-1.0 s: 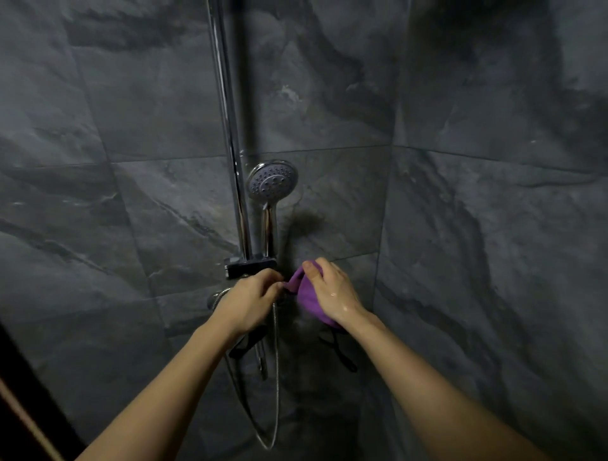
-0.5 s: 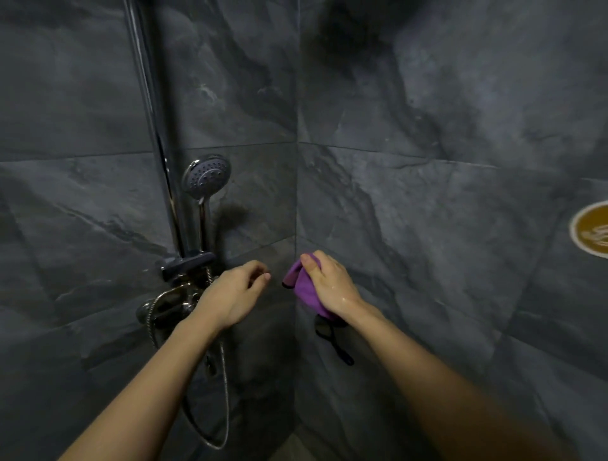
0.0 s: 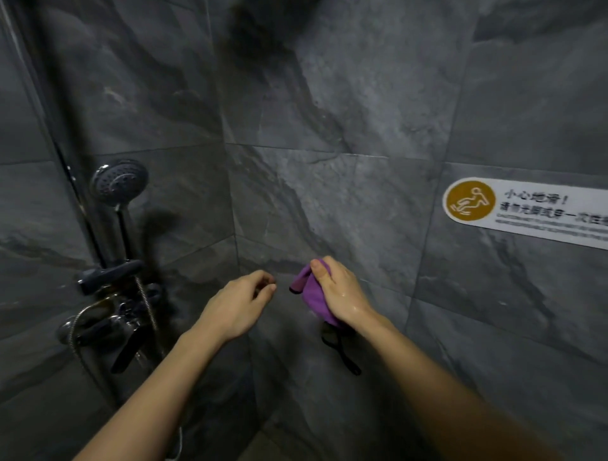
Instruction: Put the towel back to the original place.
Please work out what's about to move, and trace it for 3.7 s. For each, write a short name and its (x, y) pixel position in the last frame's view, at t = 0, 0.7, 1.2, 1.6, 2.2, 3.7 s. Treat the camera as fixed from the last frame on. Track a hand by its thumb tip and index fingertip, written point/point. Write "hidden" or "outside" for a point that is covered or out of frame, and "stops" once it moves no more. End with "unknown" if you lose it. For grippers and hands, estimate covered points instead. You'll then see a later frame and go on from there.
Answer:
purple towel: (315, 294) (441, 358) (507, 448) outside hidden hidden
left hand: (274, 284)/(274, 281) (400, 339)/(393, 332) (461, 405)/(454, 391) outside unknown
right hand: (314, 262)/(313, 276) (444, 321)/(438, 335) (521, 404)/(520, 429) outside unknown

